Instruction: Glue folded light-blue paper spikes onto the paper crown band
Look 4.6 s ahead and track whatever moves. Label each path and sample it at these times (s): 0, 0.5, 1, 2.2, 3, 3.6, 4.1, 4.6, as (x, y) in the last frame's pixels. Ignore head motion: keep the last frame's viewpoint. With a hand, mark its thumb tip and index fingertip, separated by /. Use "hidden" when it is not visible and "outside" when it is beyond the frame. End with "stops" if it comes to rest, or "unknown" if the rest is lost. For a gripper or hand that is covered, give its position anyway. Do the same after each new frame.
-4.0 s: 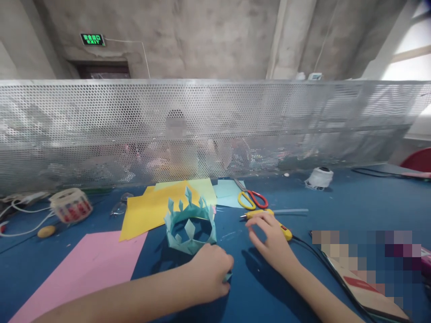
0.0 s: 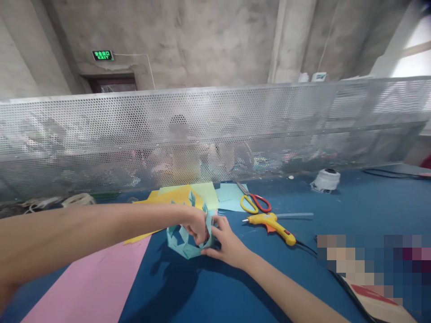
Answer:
light-blue paper crown: (190, 231) (190, 233) (190, 234) hidden (176, 240) (176, 239) (177, 233) (176, 238)
yellow hot glue gun: (271, 224) (271, 224) (271, 224) (267, 219) (267, 207) stops
right hand: (203, 242)/(200, 230) (203, 243)/(201, 230) (203, 241)/(202, 229) (245, 211)/(247, 201) (255, 209)/(259, 202) (190, 246)/(190, 224) (191, 239)/(193, 223) (198, 234)/(195, 221)

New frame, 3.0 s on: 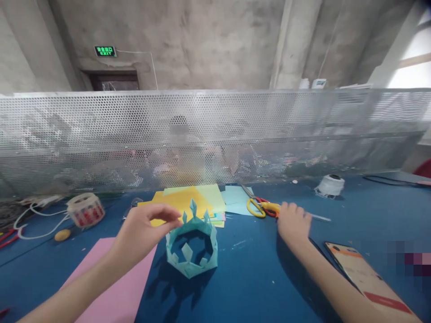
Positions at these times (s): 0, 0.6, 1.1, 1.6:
left hand: (179, 217)/(175, 218) (186, 255)/(186, 234) (188, 258)/(189, 238) (169, 225)/(176, 222)
right hand: (263, 213)/(266, 205) (200, 250)/(199, 227) (202, 242)/(202, 226) (210, 238)/(205, 224)

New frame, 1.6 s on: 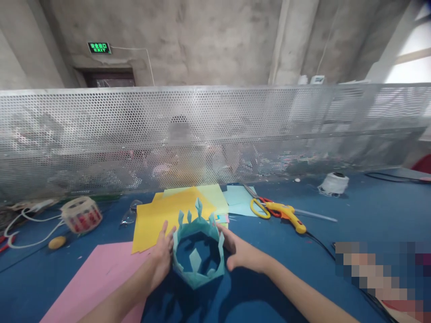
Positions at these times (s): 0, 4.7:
light-blue paper crown: (198, 251) (211, 205)
right hand: (215, 244)/(209, 228) (223, 192)/(223, 191)

